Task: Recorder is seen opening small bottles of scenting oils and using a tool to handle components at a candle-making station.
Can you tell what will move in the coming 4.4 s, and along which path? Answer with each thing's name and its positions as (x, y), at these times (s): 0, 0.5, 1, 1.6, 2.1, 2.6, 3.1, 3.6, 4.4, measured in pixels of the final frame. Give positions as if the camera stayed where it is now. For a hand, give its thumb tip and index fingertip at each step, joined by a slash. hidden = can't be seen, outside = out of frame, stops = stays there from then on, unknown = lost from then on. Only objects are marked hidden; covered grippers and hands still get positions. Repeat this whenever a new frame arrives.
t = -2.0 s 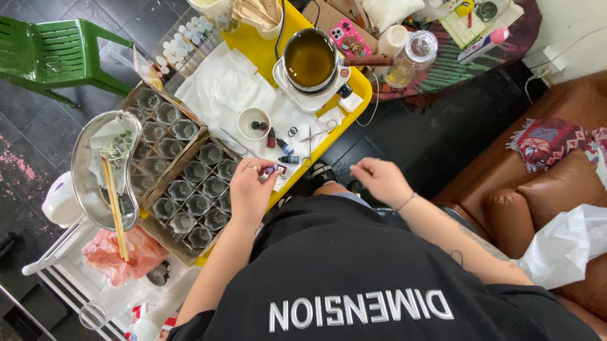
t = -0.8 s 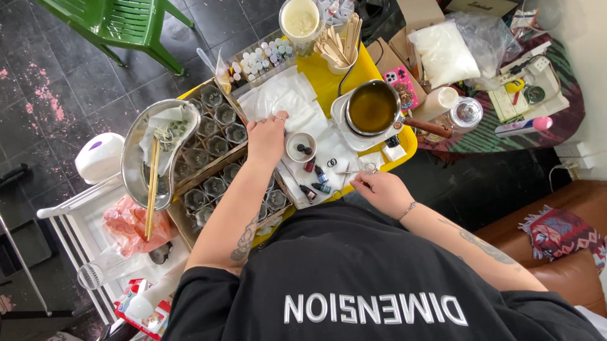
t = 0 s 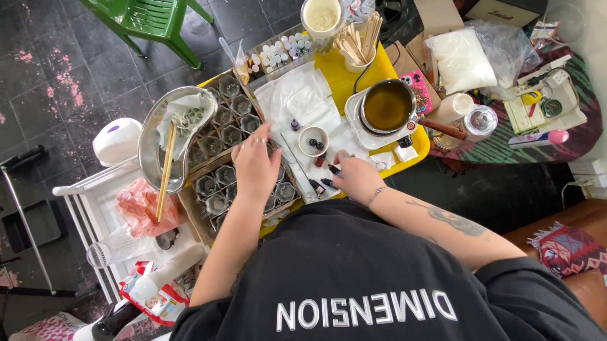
small blue bottle: (339, 173) (341, 201) hidden hidden hidden hidden hidden hidden (317, 237)
black cap of the blue bottle: (333, 169) (349, 198) hidden hidden hidden hidden hidden hidden (326, 231)
left hand: (279, 152)/(269, 125) (337, 192)/(348, 187) (333, 177)/(343, 191) (370, 224)/(361, 225) (322, 163)/(343, 175) (369, 224)/(363, 230) (305, 160)/(332, 167) (379, 241)/(378, 250) (332, 175)/(344, 186)
right hand: (335, 177)/(339, 164) (343, 201)/(348, 184) (336, 194)/(354, 191) (360, 241)/(376, 227) (326, 182)/(349, 187) (348, 249)/(373, 242) (312, 183)/(338, 183) (353, 273)/(374, 269) (330, 246)/(332, 196)

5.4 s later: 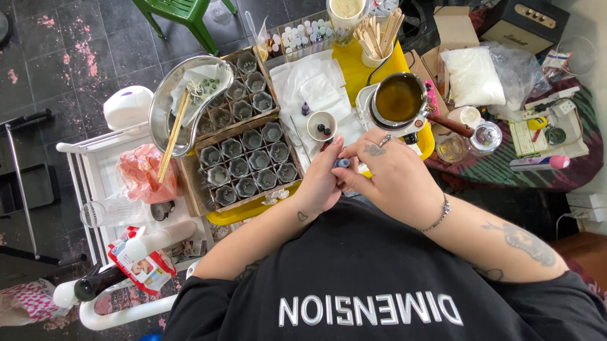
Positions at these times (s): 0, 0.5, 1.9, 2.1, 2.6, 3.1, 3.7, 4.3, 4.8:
small blue bottle: (342, 163) (302, 168) (297, 191) (305, 194) (308, 199) (296, 199) (285, 204) (328, 198) (356, 179)
metal scissors: (364, 162) (364, 162) (364, 162) (376, 154) (377, 162) (357, 183) (262, 234) hidden hidden
left hand: (337, 139)/(346, 159) (293, 142)/(302, 180) (281, 182)/(302, 197) (287, 191)/(309, 192) (294, 197)/(312, 196) (282, 199)/(299, 195) (268, 204)/(285, 195) (323, 208)/(337, 185) (362, 192)/(358, 174)
right hand: (340, 173)/(350, 154) (358, 160)/(367, 156) (371, 168)/(382, 173) (367, 165)/(376, 173) (369, 172)/(374, 177) (367, 182)/(367, 185) (354, 178)/(363, 179) (372, 170)/(374, 161) (404, 133)/(397, 133)

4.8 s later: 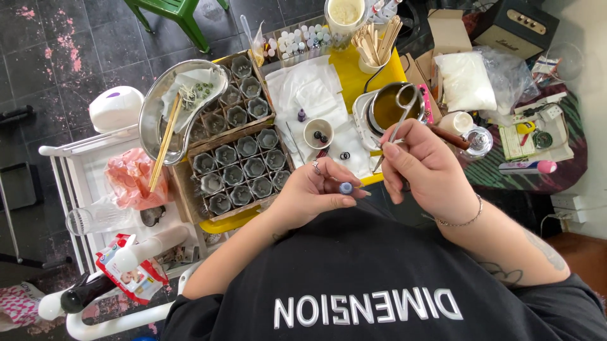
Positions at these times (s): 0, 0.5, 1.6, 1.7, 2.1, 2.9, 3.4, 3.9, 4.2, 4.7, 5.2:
small blue bottle: (343, 189) (357, 194) (353, 197) (353, 197) (351, 192) (348, 185) (347, 186) (342, 144) (346, 150) (346, 188) (342, 187)
metal scissors: (397, 125) (412, 157) (396, 177) (397, 182) (391, 183) (385, 166) (377, 167) (376, 122) (378, 126) (367, 168) (399, 156)
left hand: (349, 202)/(345, 184) (358, 207)/(360, 190) (355, 209)/(355, 195) (358, 209)/(356, 196) (358, 202)/(355, 187) (351, 197)/(344, 183) (351, 196)/(342, 186) (352, 145)/(334, 142) (355, 155)/(346, 143) (347, 203)/(351, 189) (349, 198)/(343, 181)
right hand: (390, 146)/(383, 146) (396, 180)/(397, 168) (383, 191)/(385, 180) (380, 195)/(375, 185) (375, 193)/(372, 186) (372, 171)/(373, 165) (365, 190)/(367, 184) (360, 141)/(369, 134) (368, 143)/(376, 137) (361, 192)/(359, 186) (399, 159)/(397, 161)

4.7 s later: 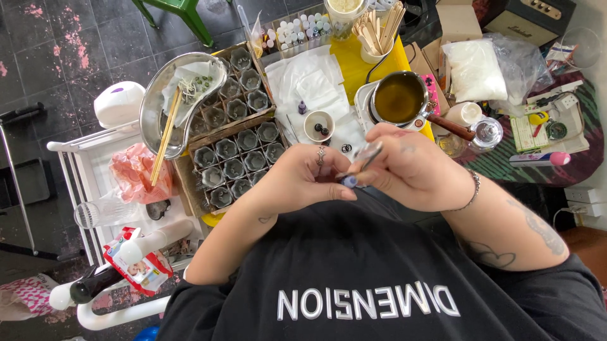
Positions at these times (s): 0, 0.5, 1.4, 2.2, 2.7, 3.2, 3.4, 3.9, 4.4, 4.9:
small blue bottle: (348, 181) (343, 180) (324, 173) (308, 184) (316, 179) (329, 174) (334, 175) (339, 173) stops
black cap of the blue bottle: (334, 153) (334, 153) (334, 153) (341, 147) (340, 148) (336, 151) (333, 169) (343, 178) (350, 179) (358, 174)
metal scissors: (368, 159) (403, 148) (386, 159) hidden hidden hidden hidden hidden hidden hidden
left hand: (349, 196)/(353, 182) (350, 191)/(344, 173) (328, 183)/(324, 168) (312, 194)/(311, 179) (321, 189)/(320, 174) (330, 187)/(337, 163) (334, 188)/(331, 172) (340, 182)/(337, 168) (345, 183)/(334, 151) (345, 183)/(334, 149)
right hand: (363, 185)/(360, 178) (403, 151)/(401, 153) (383, 164)/(378, 167) (345, 151)/(350, 140) (349, 159)/(345, 149) (359, 159)/(358, 143) (355, 175)/(343, 159) (350, 187)/(347, 172) (358, 180)/(353, 162) (358, 175)/(361, 156)

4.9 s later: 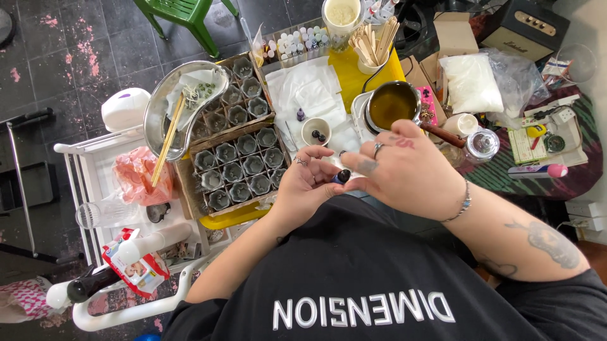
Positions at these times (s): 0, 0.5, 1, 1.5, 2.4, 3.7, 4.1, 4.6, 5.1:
small blue bottle: (338, 178) (324, 156) (318, 149) (312, 142) stops
black cap of the blue bottle: (344, 175) (330, 150) hidden hidden hidden hidden hidden hidden hidden
left hand: (339, 188)/(330, 155) (326, 165)/(304, 152) (285, 177)/(274, 164) (286, 179)/(282, 169) (325, 191)/(325, 177) (359, 196)/(364, 211) (327, 149)/(334, 166) (339, 176)/(355, 170) (343, 187)/(335, 191)
right hand: (351, 180)/(354, 161) (339, 161)/(335, 149) (325, 123)/(327, 116) (339, 164)/(330, 157) (324, 192)/(330, 172) (335, 229)/(355, 222) (343, 172)/(357, 169) (330, 180)/(348, 168) (350, 199)/(353, 196)

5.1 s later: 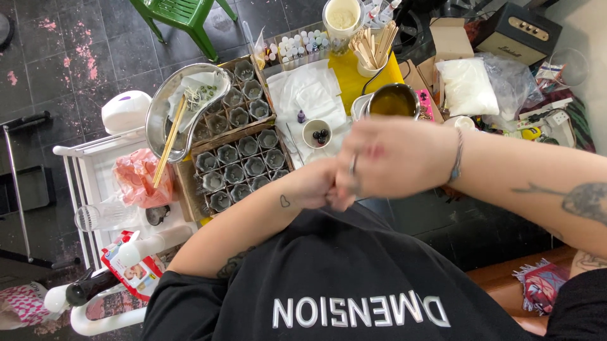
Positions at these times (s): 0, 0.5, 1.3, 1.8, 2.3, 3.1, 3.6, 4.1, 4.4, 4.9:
small red bottle: hidden hidden hidden hidden hidden hidden (347, 180) (344, 180) (343, 171) (322, 184)
black cap of the red bottle: hidden hidden hidden hidden hidden hidden (353, 178) (364, 172) (369, 169) (374, 176)
left hand: (350, 182)/(342, 186) (347, 151)/(351, 164) (327, 129)/(348, 151) (367, 186)/(369, 198) (354, 164)/(368, 158) (364, 206)/(342, 213) (355, 155)/(363, 179) (356, 158)/(347, 180) (351, 145)/(339, 177) (310, 154)/(327, 195)
right hand: (360, 192)/(363, 188) (338, 159)/(351, 149) (339, 147)/(365, 148) (358, 198)/(371, 192) (344, 185)/(368, 181) (358, 247)/(371, 202) (352, 205)/(353, 161) (377, 185)/(350, 175) (372, 187)/(370, 163) (378, 181)/(381, 165)

